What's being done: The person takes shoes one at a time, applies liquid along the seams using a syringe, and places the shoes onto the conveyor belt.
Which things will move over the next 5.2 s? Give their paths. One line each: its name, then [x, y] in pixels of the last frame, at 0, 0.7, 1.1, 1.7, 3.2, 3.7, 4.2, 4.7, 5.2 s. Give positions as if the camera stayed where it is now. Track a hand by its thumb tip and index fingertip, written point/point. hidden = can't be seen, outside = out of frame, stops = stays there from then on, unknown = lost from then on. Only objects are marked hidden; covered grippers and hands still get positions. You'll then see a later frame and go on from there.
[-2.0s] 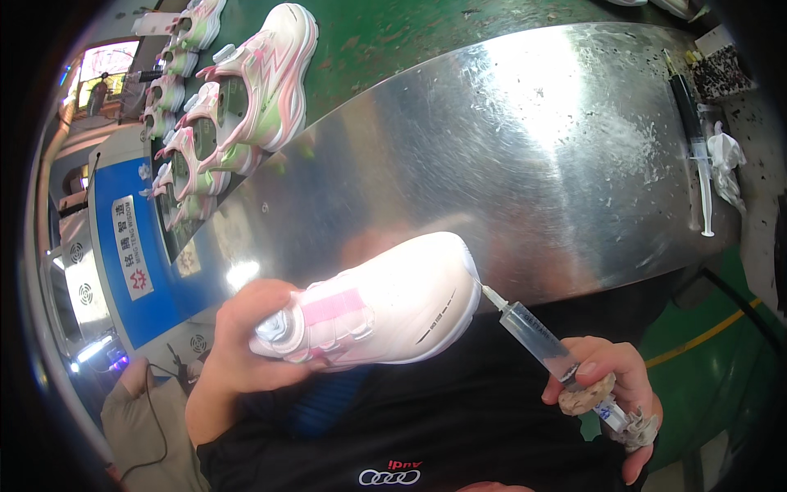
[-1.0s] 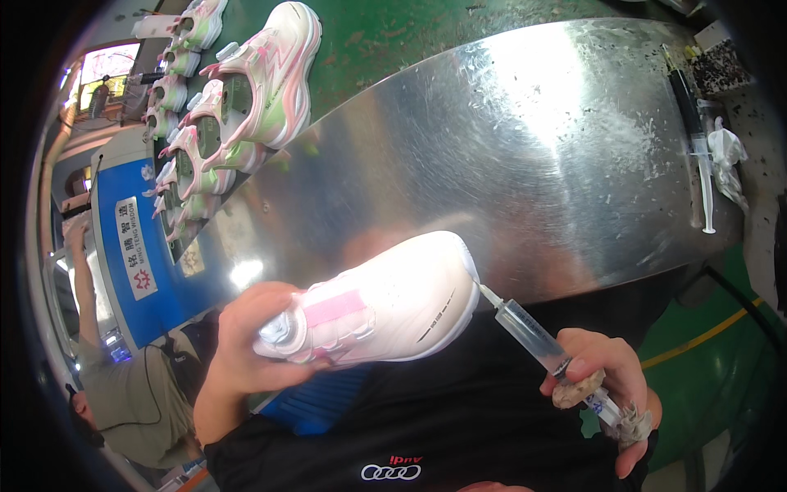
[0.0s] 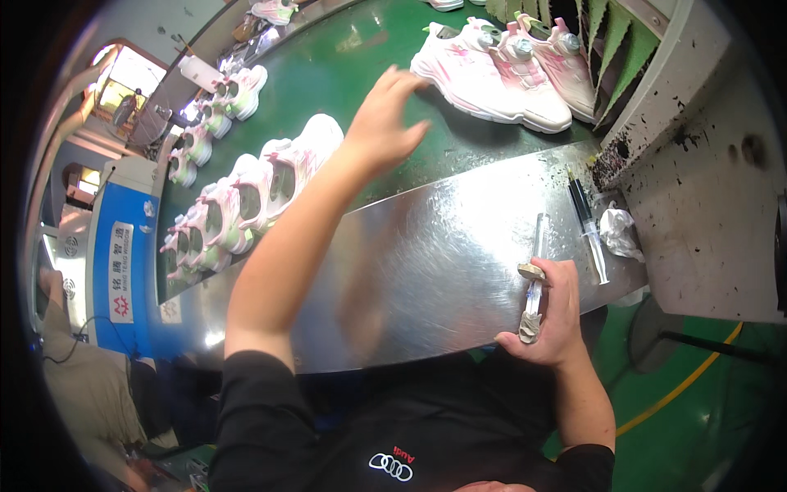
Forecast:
clear syringe with wrapped plunger: [535, 273] [529, 273] [527, 276] [520, 287] [454, 357] [440, 363] [455, 362] [475, 343] [475, 349]
pink and white sneaker: [305, 160] [305, 160] [311, 173] [359, 281] [338, 329] [342, 336] [325, 327] [299, 303] [312, 284]
left hand: [422, 125]/[427, 86] [294, 232]/[272, 208] [320, 191]/[291, 161] [307, 327]/[279, 268] [364, 333]/[358, 260] [366, 346]/[355, 276] [352, 333]/[346, 257] [328, 288]/[329, 222] [315, 256]/[343, 220]
right hand: [498, 333]/[538, 263] [487, 326]/[531, 261] [487, 326]/[530, 262] [479, 334]/[521, 263] [590, 481]/[456, 357] [575, 490]/[438, 361] [577, 489]/[458, 360] [581, 453]/[485, 342] [563, 447]/[485, 346]

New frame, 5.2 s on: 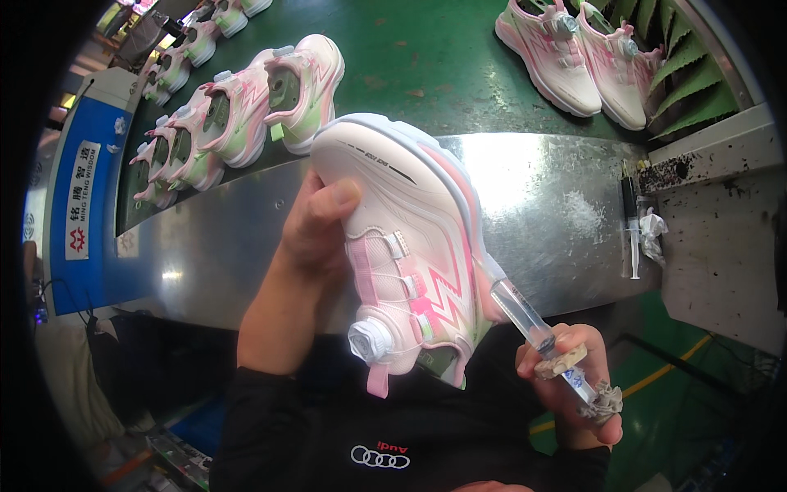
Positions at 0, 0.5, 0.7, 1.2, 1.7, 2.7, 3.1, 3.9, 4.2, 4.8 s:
clear syringe with wrapped plunger: [544, 341] [540, 370] [541, 376] [539, 375] [531, 363] [498, 366] [507, 405] [576, 467] [573, 467] [546, 443]
pink and white sneaker: [412, 246] [409, 241] [405, 242] [399, 244] [387, 250] [394, 291] [416, 302] [463, 300] [470, 302] [482, 281]
left hand: [348, 190]/[385, 146] [336, 164]/[389, 141] [329, 156]/[390, 140] [333, 143]/[384, 135] [318, 153]/[359, 150] [318, 354]/[327, 297] [380, 403]/[405, 339] [492, 379]/[520, 339] [504, 373]/[534, 324] [524, 355]/[545, 327]
right hand: [624, 446]/[561, 340] [604, 462]/[552, 368] [601, 463]/[555, 379] [596, 458]/[552, 374] [580, 454]/[541, 362] [509, 466]/[500, 367] outside/[505, 401] outside/[576, 484] outside/[571, 486] outside/[534, 459]

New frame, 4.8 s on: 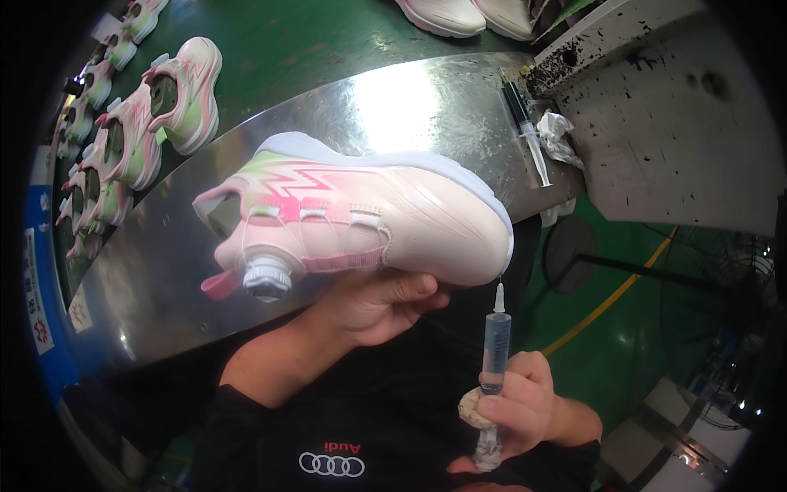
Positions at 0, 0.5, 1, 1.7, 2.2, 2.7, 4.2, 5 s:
clear syringe with wrapped plunger: [492, 379] [473, 373] [478, 249] [475, 174] [472, 170] [464, 172] [500, 211] [444, 274]
pink and white sneaker: [363, 221] [352, 216] [289, 273] [404, 1] stops
pink and white sneaker: [186, 95] [186, 95] [186, 95] [186, 95] [207, 76] [302, 46] [289, 181] [227, 259]
left hand: [423, 284]/[441, 249] [421, 279]/[447, 246] [267, 358]/[306, 321] [312, 103]/[320, 89] [223, 102]/[186, 76] [273, 65]/[271, 38] [279, 98]/[276, 88] [268, 268]/[255, 154]
right hand: [455, 459]/[478, 400] [438, 438]/[459, 395] [427, 329]/[468, 249] [432, 236]/[474, 162] [427, 235]/[472, 163] [424, 232]/[466, 160] [520, 300]/[499, 179] [685, 397]/[487, 274]

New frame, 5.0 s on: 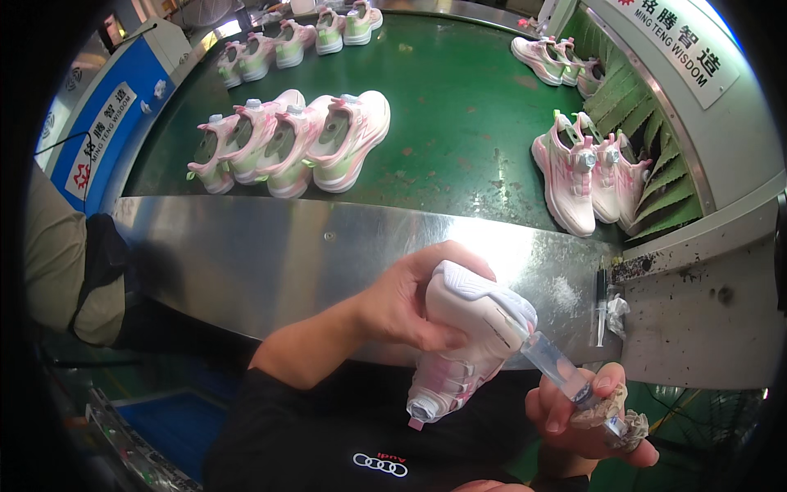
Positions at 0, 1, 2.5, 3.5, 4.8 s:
clear syringe with wrapped plunger: [574, 385] [564, 382] [521, 412] [496, 386] [533, 472]
pink and white sneaker: [470, 338] [477, 312] [439, 292] [387, 301] [456, 350]
left hand: [454, 348]/[486, 275] [444, 312]/[461, 233] [404, 199]/[436, 198] [305, 275]/[314, 254] [446, 424]/[474, 396]
right hand: [657, 457]/[602, 385] [623, 465]/[579, 380] [567, 475]/[530, 410] [507, 471]/[496, 381] outside/[532, 473]

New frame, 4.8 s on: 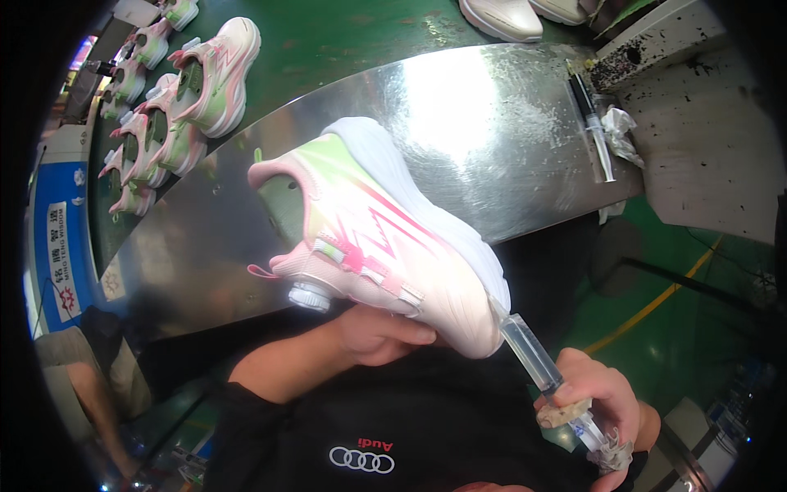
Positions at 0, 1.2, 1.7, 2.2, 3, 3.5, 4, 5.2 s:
clear syringe with wrapped plunger: [556, 389] [544, 381] [532, 358] [560, 224] [534, 167] [531, 162] [543, 166] [585, 283]
pink and white sneaker: [384, 240] [427, 201] [427, 184] [369, 226] outside stops
pink and white sneaker: [218, 76] [218, 76] [218, 76] [218, 76] [218, 76] [246, 56] [310, 156] [389, 221]
left hand: [428, 338]/[457, 286] [489, 268]/[511, 237] [490, 249]/[519, 215] [372, 342]/[410, 276] [236, 132]/[210, 106] [243, 75]/[216, 49] [268, 240]/[229, 163] [324, 233]/[330, 117]
right hand: outside/[550, 396] [497, 456]/[526, 397] [485, 416]/[511, 373] [513, 289]/[562, 215] [495, 220]/[535, 152] [489, 218]/[532, 152] [509, 232]/[542, 155] [641, 350]/[633, 291]

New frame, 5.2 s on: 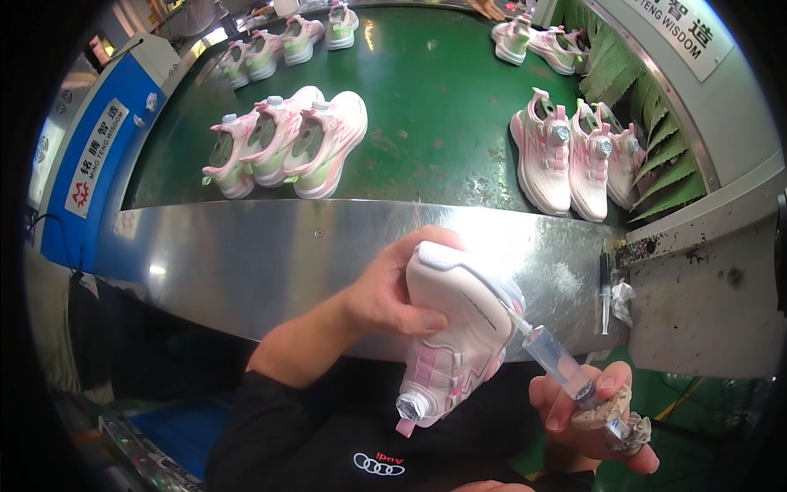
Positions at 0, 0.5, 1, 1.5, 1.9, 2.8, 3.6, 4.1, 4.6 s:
clear syringe with wrapped plunger: [579, 387] [570, 387] [569, 382] [551, 372] [532, 386] [518, 406] [493, 388] [492, 403] [508, 448]
pink and white sneaker: [457, 330] [464, 345] [456, 331] [439, 308] [427, 292] [412, 292] [373, 316] [399, 336] [413, 343]
left hand: [434, 327]/[459, 251] [448, 356]/[479, 281] [437, 339]/[460, 256] [418, 276]/[436, 214] [407, 232]/[439, 215] [387, 200]/[414, 202] [303, 317]/[305, 284] [352, 407]/[367, 357] [402, 423]/[438, 384]
right hand: [601, 421]/[601, 392] [653, 445]/[592, 393] [649, 457]/[590, 382] [616, 454]/[565, 368] [596, 459]/[536, 382] [564, 474]/[526, 406] [506, 472]/[491, 384] outside/[492, 399] outside/[507, 443]

